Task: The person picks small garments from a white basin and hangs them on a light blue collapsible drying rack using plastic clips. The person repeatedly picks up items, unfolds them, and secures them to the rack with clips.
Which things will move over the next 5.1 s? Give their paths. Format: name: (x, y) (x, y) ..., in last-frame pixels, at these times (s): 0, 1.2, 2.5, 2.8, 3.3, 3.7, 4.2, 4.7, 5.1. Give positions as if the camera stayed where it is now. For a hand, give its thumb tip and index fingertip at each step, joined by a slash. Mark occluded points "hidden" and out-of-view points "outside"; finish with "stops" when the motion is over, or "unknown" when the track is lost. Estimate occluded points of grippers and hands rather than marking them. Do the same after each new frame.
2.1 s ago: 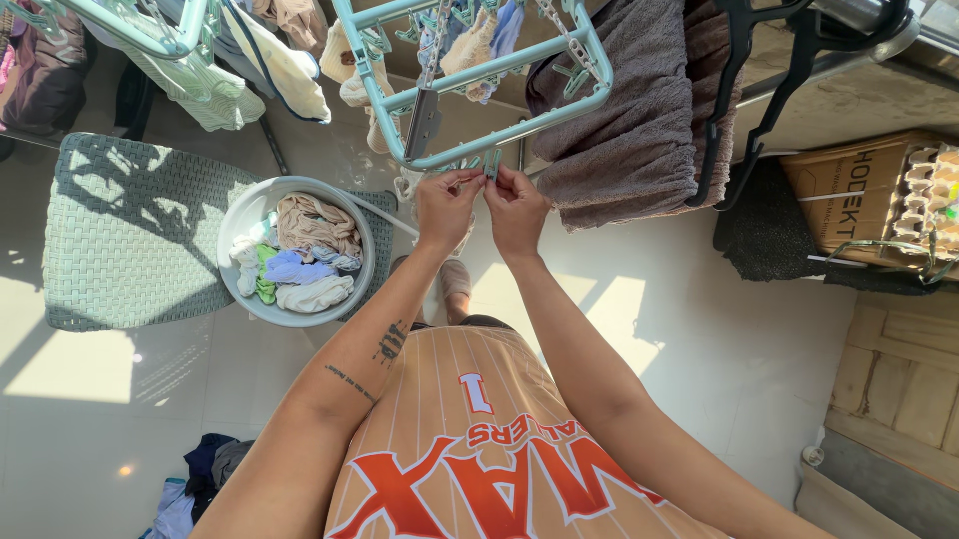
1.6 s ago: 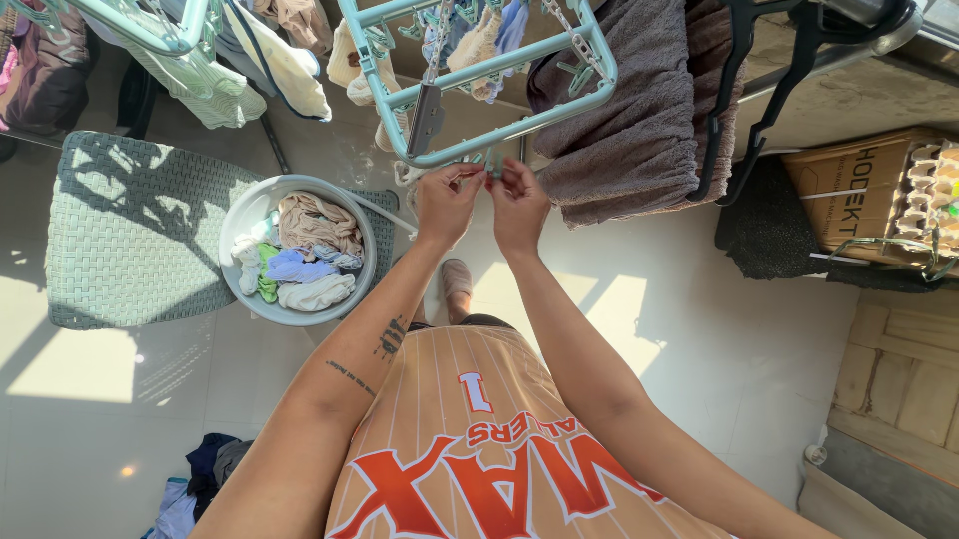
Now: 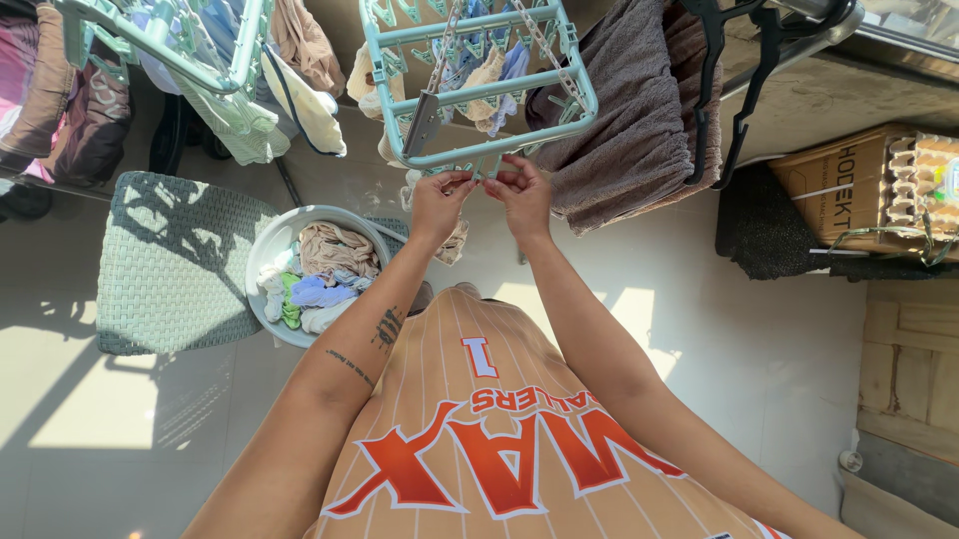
white floral garment: (430, 213) (430, 213) (430, 213) (430, 213) (430, 213) (430, 213) (404, 207) (395, 188) (417, 194)
left hand: (473, 183)/(473, 174) (478, 184)/(479, 174) (481, 186)/(480, 176) (481, 187)/(481, 176) (480, 187)/(479, 179) (470, 199)/(460, 186) (414, 227)/(400, 193) (429, 221)/(434, 195) (439, 218)/(440, 208)
right hand: (490, 181)/(498, 163) (488, 181)/(492, 173) (490, 183)/(492, 173) (490, 184)/(490, 174) (488, 189)/(489, 179) (490, 204)/(491, 189) (459, 274)/(457, 268) (398, 272)/(401, 266) (375, 255)/(376, 249)

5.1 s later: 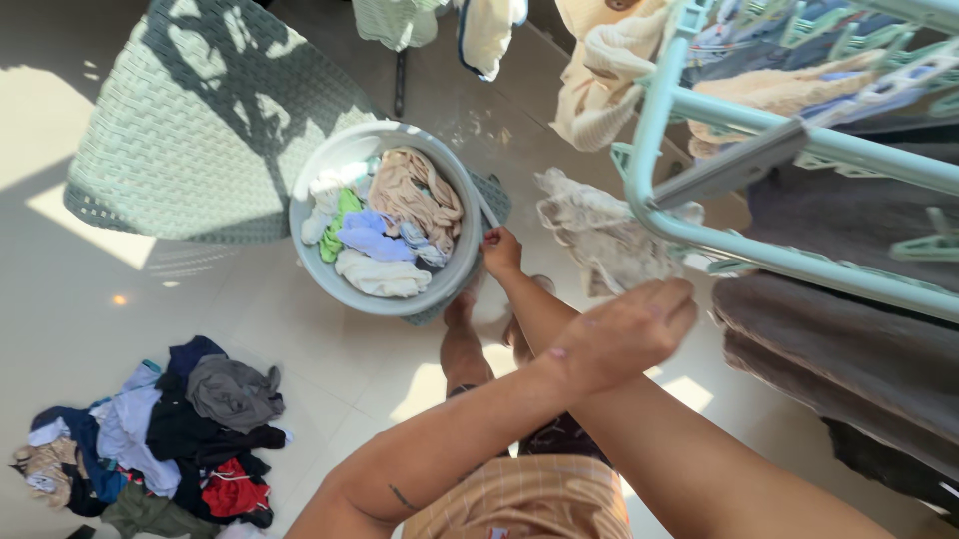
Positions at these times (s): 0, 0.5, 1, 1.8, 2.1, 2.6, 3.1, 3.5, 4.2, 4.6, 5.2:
light blue clip hanger: (824, 112) (824, 112) (824, 112) (824, 112) (824, 112) (926, 201) outside stops
white floral garment: (607, 232) (619, 238) (679, 275) (694, 329) (690, 324) (677, 365) (658, 321) (654, 357) (740, 364) (747, 347) (686, 324)
left hand: (665, 328)/(676, 313) (658, 338)/(679, 326) (710, 394)/(727, 387) (778, 375)/(780, 366) (797, 361)/(789, 347) (760, 361)/(761, 357) (708, 354)/(734, 350) (724, 433)/(753, 451) (740, 397)/(731, 364) (797, 362)/(786, 347) (795, 379)/(796, 365)
right hand: (480, 241)/(485, 234) (498, 271)/(503, 265) (763, 305)/(765, 292) (840, 315)/(846, 306) (833, 323)/(822, 308) (826, 330)/(822, 317) (800, 322)/(795, 307) (707, 361)/(710, 320) (822, 393)/(821, 392) (828, 381)/(822, 381) (836, 295)/(862, 278)

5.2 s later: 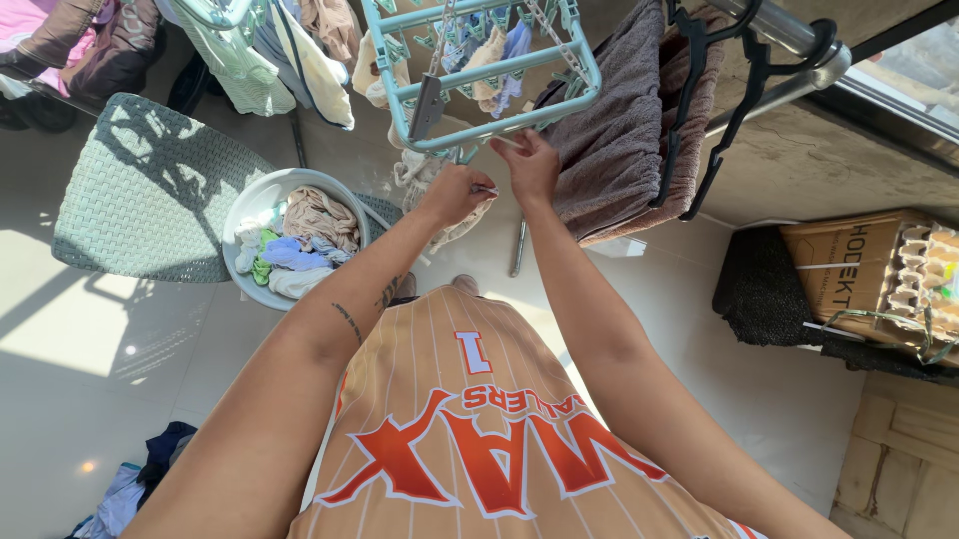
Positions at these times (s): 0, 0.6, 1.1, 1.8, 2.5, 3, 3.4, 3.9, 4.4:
white floral garment: (442, 195) (450, 206) (441, 187) (455, 199) (400, 162) stops
left hand: (493, 194)/(493, 188) (489, 178)/(487, 174) (473, 170)/(472, 166) (461, 164)/(463, 156) (352, 269)/(346, 257) (313, 306)/(307, 299) (325, 303)/(310, 283) (311, 303)/(307, 297) (252, 276)/(254, 276)
right hand: (494, 142)/(513, 132) (494, 147)/(497, 137) (491, 147)/(493, 138) (478, 163)/(482, 148) (461, 177)/(463, 167) (409, 248)/(409, 242) (343, 267)/(343, 261) (335, 241)/(336, 234) (338, 226)/(341, 231)

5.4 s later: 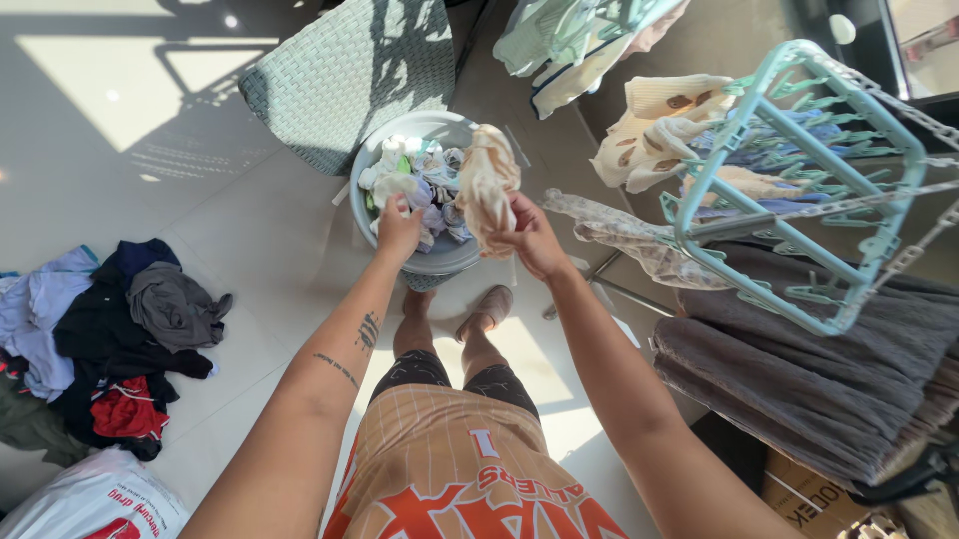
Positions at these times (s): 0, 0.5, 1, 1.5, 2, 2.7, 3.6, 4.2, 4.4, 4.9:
beige garment: (487, 187) (477, 241) (584, 258) (657, 401) outside (705, 408) (801, 497) (769, 487) (779, 490) outside
small white garment: (396, 187) (401, 212) stops
left hand: (423, 208)/(401, 192) (468, 172)/(497, 173) (542, 240)/(588, 226) (661, 320)/(635, 311) (757, 531)/(786, 499) (807, 504)/(825, 507) (700, 438)/(749, 393) (872, 508)/(880, 511) (899, 506)/(889, 514) outside
right hand: (490, 239)/(490, 202) (463, 353)/(458, 331) (527, 380)/(549, 347) (679, 463)/(692, 457) (779, 502)/(775, 478) (771, 455)/(730, 427) (855, 497)/(839, 448) (761, 437)/(727, 405) (792, 470)/(761, 426) (744, 442)/(694, 384)

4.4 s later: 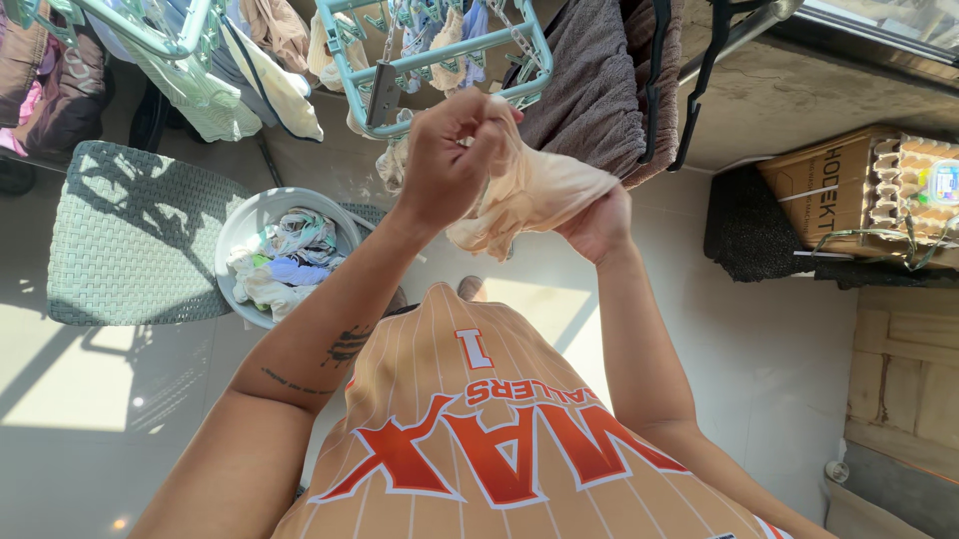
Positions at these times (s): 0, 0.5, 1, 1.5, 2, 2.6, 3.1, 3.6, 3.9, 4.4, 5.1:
beige garment: (524, 187) (523, 175) (476, 201) (492, 203) (476, 218) (541, 202) (508, 200) (475, 147) (466, 149) (532, 172) (547, 152)
left hand: (498, 113)/(512, 125) (548, 120)/(548, 135) (488, 115)/(481, 152) (502, 137)/(508, 154) (349, 129)/(364, 155) (537, 217)/(531, 163) (468, 129)/(444, 147) (376, 74)/(405, 68) (296, 42)/(316, 58) (432, 122)/(394, 95) (511, 171)/(509, 157)
right hand: (597, 168)/(550, 163) (561, 185)/(503, 185) (544, 220)/(533, 216) (486, 230)/(486, 221) (577, 209)/(570, 213) (564, 137)/(541, 147) (577, 196)/(572, 180) (571, 190)/(585, 188) (603, 161)/(604, 143) (614, 147)/(616, 120) (609, 168)/(615, 88)

